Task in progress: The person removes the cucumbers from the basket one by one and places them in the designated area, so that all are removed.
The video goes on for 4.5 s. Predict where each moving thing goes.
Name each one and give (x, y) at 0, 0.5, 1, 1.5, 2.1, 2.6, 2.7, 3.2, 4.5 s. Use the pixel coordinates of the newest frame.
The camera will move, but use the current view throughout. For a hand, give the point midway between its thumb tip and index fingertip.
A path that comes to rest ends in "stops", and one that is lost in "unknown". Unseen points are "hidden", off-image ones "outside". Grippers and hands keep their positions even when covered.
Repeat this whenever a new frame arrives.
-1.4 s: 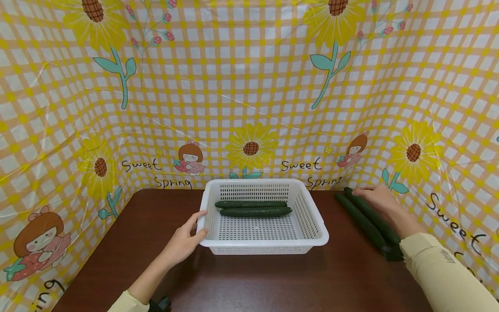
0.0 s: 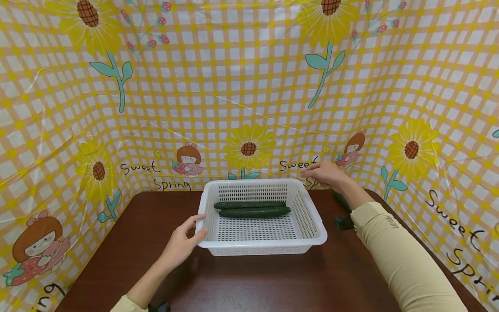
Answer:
right hand: (313, 174) (297, 176) (287, 181) (281, 191) (281, 204) (282, 210) (282, 212) (282, 215) (282, 218)

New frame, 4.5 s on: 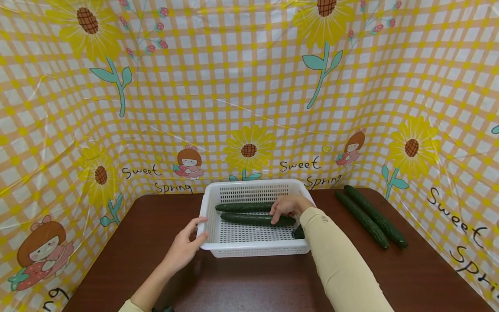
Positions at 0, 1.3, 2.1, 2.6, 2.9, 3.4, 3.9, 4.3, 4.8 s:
dark green cucumber: (258, 220) (256, 205) (262, 190) (270, 182) (279, 180) (294, 181) (305, 182) (316, 185) (326, 192)
right hand: (283, 219) (283, 205) (291, 192) (295, 186) (307, 184) (314, 184) (324, 188) (333, 190) (344, 198)

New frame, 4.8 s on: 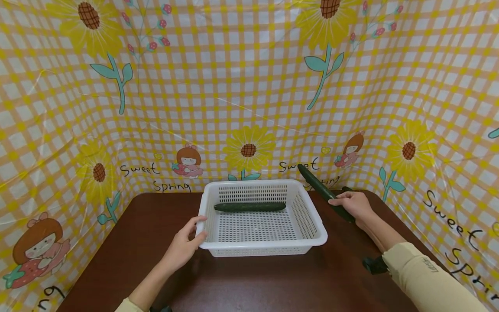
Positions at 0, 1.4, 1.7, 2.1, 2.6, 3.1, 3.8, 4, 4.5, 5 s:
dark green cucumber: (325, 192) (345, 213) (346, 215) (349, 216) stops
right hand: (342, 199) (367, 224) (366, 225) (369, 225) (367, 228) (366, 227) (352, 203) (344, 199) (327, 194) (311, 192)

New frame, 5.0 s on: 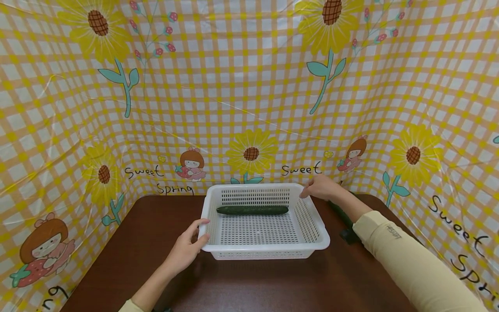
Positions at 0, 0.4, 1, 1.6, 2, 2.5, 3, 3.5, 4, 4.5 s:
right hand: (313, 195) (302, 195) (288, 197) (284, 198) (282, 200) (282, 203) (282, 206) (283, 208) stops

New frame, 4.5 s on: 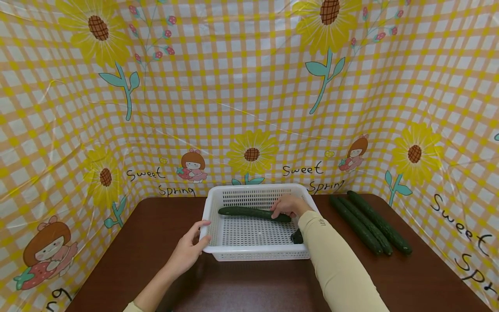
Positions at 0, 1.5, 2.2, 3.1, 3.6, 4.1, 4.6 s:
dark green cucumber: (255, 212) (257, 213) (258, 209) (260, 199) (264, 191) (272, 186) (282, 184)
right hand: (284, 212) (288, 214) (288, 209) (294, 198) (296, 192) (305, 187) (312, 189)

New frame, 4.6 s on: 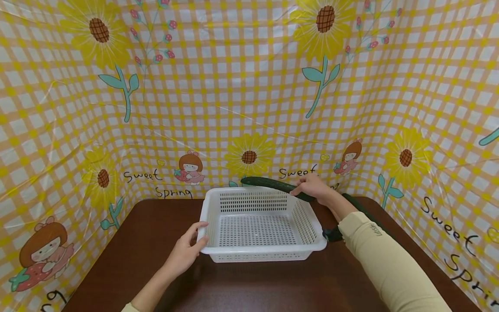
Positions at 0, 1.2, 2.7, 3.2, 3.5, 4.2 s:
dark green cucumber: (279, 185) (301, 184) (336, 203) (340, 215) (339, 220) (336, 224)
right hand: (308, 191) (324, 193) (354, 215) (357, 226) (362, 231) (356, 239)

